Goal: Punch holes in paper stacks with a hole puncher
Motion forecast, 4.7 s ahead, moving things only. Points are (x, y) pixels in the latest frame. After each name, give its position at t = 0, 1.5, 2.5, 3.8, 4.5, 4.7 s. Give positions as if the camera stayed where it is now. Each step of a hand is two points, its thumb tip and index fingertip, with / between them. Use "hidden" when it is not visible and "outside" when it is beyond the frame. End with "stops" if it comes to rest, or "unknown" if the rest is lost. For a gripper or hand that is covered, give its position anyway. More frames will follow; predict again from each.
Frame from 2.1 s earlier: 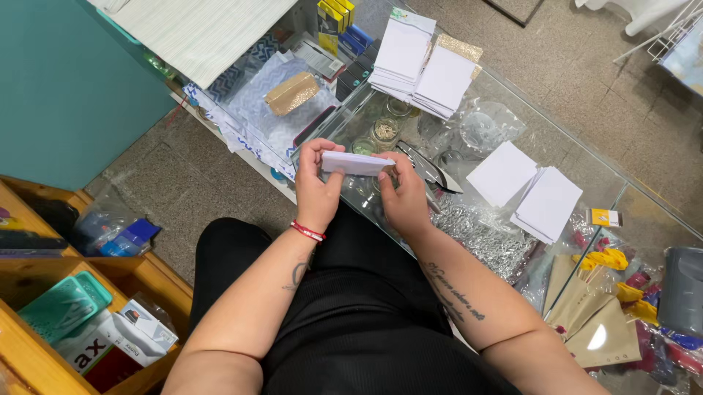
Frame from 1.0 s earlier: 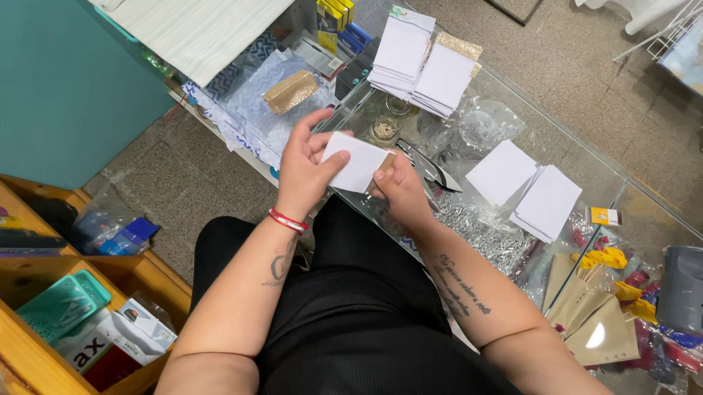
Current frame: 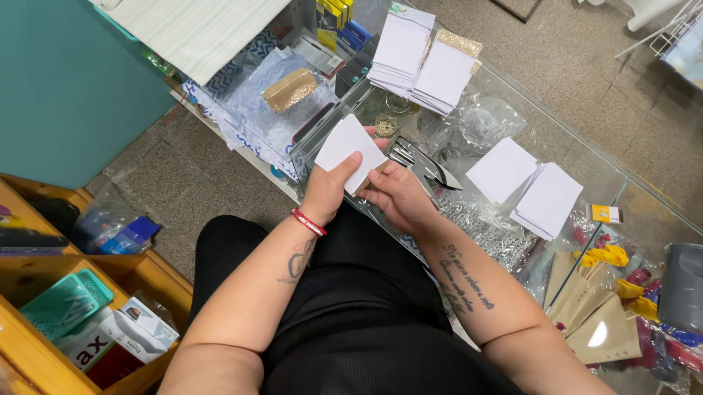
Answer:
white paper stack with gold header: (351, 154) (324, 127) (322, 125) (346, 136) (352, 135) (365, 125)
metal plier-style puncher: (428, 165) (391, 158) (426, 159) (394, 177) (395, 178) (402, 176)
left hand: (363, 154)/(374, 128) (348, 153)/(342, 150) (350, 150)/(341, 147) (368, 152)/(361, 149) (367, 165)/(352, 179) (390, 181)/(373, 153)
right hand: (371, 172)/(364, 166) (384, 175)/(401, 154) (433, 151)/(411, 139) (375, 184)/(390, 172) (380, 183)/(394, 181) (386, 177)/(399, 183)

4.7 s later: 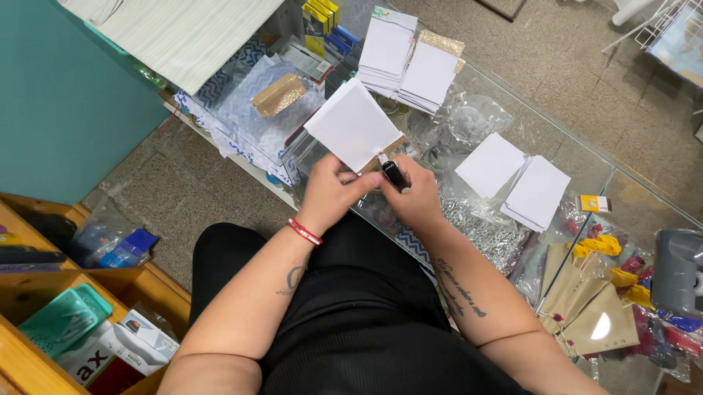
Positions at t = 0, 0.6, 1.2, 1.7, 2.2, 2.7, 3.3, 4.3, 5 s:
white paper stack with gold header: (354, 125) (391, 115) (374, 116) (332, 127) (337, 77) (388, 26) (389, 42) stops
metal plier-style puncher: (393, 173) (414, 171) (406, 163) (388, 163) (381, 170) (389, 170) (387, 171) (411, 141) (411, 141)
white paper stack: (490, 166) (490, 166) (490, 166) (490, 166) (490, 166) (490, 166) (490, 166) (487, 165) (430, 203)
left hand: (381, 179)/(364, 152) (439, 212)/(407, 171) (402, 168)/(387, 150) (319, 121)/(320, 107) (322, 85)/(315, 65) (388, 38)/(364, 34) (381, 57)/(369, 47) (399, 186)/(412, 167) (396, 199)/(400, 193)
right hand: (378, 175)/(390, 180) (391, 167)/(404, 185) (392, 165)/(403, 178) (393, 176)/(396, 163) (369, 192)/(393, 161) (370, 187)/(392, 158) (379, 179)/(392, 158) (483, 170)/(490, 146) (431, 208)/(459, 191)

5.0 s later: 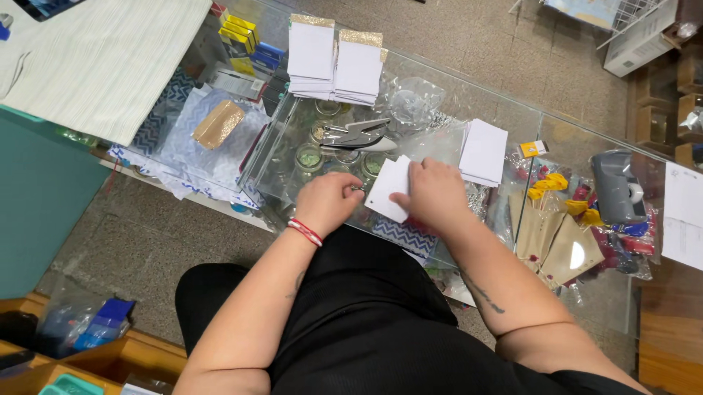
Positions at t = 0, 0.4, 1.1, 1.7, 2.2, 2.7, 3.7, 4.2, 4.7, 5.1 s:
white paper stack: (392, 189) (362, 205) (308, 203) (326, 175) (324, 164) (331, 156) (336, 167) (312, 158) (317, 158) (319, 161)
few white paper sheets: hidden hidden hidden hidden hidden (485, 143) (481, 137) (313, 155) hidden hidden
left hand: (359, 194)/(361, 187) (341, 199)/(339, 199) (302, 210)/(299, 212) (311, 181)/(316, 170) (319, 174)/(316, 153) (324, 169)/(325, 149) (323, 173)/(325, 154) (283, 153)/(295, 149) (311, 170)/(303, 157) (315, 171)/(308, 156)
right hand: (393, 193)/(414, 170) (368, 219)/(378, 181) (311, 205)/(307, 165) (338, 176)/(328, 171) (341, 177)/(349, 146) (464, 175)/(465, 150) (500, 152)/(492, 132) (325, 185)/(305, 170) (330, 184)/(339, 129) (335, 178)/(335, 131)

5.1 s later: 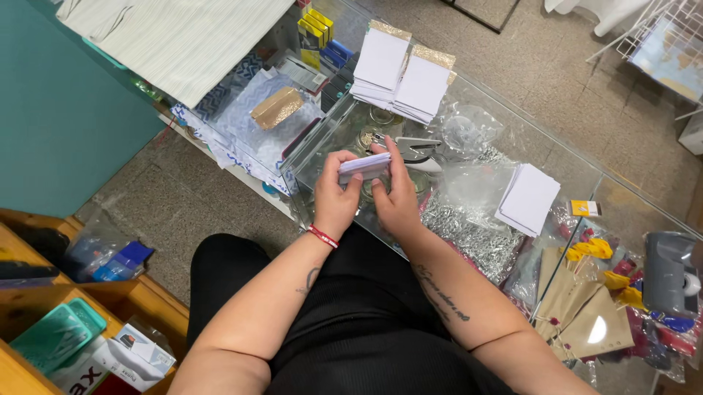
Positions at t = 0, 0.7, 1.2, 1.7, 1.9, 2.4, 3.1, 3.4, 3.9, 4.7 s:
folded gold glitter header card: (277, 108) (277, 108) (277, 108) (277, 108) (277, 108) (284, 103) (289, 106) (289, 104) (325, 108) (346, 153)
left hand: (357, 175)/(356, 159) (359, 174)/(359, 159) (358, 173)/(359, 158) (355, 172)/(358, 158) (353, 176)/(356, 154) (284, 127)/(270, 97) (274, 116)/(278, 105) (273, 111)/(275, 101) (306, 114)/(307, 102) (342, 156)/(347, 149)
right hand: (376, 186)/(388, 140) (368, 184)/(375, 146) (370, 185)/(372, 149) (373, 179)/(382, 144) (373, 168)/(370, 162) (371, 167)/(366, 162) (370, 170)/(365, 165) (369, 169)/(364, 164) (373, 170)/(370, 158) (369, 181)/(378, 136)

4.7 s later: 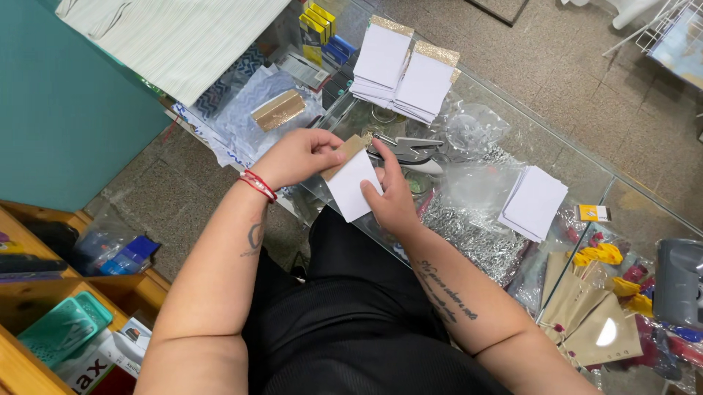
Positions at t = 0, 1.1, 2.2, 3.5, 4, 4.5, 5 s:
metal plier-style puncher: (410, 151) (410, 151) (383, 161) (381, 169) (402, 165) (406, 167) (391, 165)
white paper stack: (354, 183) (357, 137) (319, 121) (345, 129) (379, 112) (386, 117) (359, 122)
folded gold glitter header card: (344, 156) (331, 153) (346, 136) (379, 139) (397, 143) (402, 146) (384, 148)
left hand: (338, 160)/(343, 153) (340, 148)/(327, 130) (335, 139)/(333, 139) (362, 143)/(356, 151) (428, 217)/(399, 166) (429, 211)/(398, 167) (345, 116)/(345, 105)
right hand: (365, 187)/(375, 140) (366, 176)/(378, 148) (375, 174)/(398, 146) (365, 176)/(380, 167) (381, 165)/(390, 176) (385, 165)/(395, 180) (376, 170)/(386, 180)

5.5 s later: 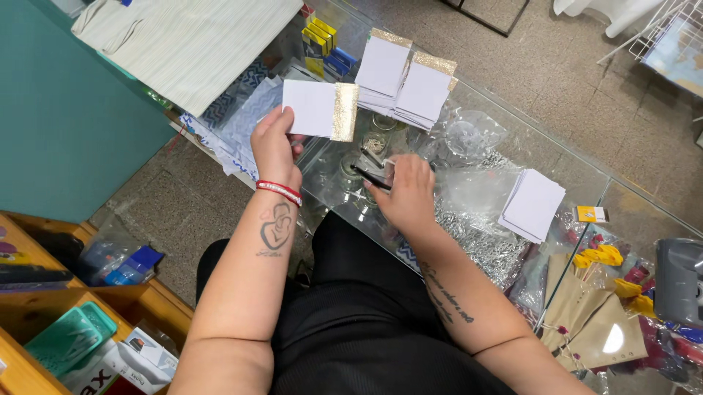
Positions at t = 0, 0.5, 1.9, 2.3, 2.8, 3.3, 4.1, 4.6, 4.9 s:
metal plier-style puncher: (375, 172) (373, 175) (375, 177) (378, 179) (395, 153) stops
white paper stack: (316, 109) (354, 77) (384, 63) stops
folded gold glitter header card: (345, 112) (372, 58) (390, 39) stops
thin white paper stack: hidden hidden (538, 204) (538, 204) (538, 204) (541, 201) (418, 186) (419, 190) (420, 192)
left hand: (290, 109)/(290, 108) (340, 91)/(325, 74) (366, 176)/(376, 160) (367, 179)/(374, 164) (374, 154)/(368, 144) (407, 184)/(410, 183) (424, 186)/(423, 183) stops
right hand: (366, 188)/(391, 174) (360, 195)/(392, 170) (360, 196)/(390, 171) (367, 198)/(399, 164) (510, 224)/(522, 204) (533, 215)/(530, 209) (424, 216)/(413, 205) (516, 227)/(522, 201) (524, 219)/(523, 205)

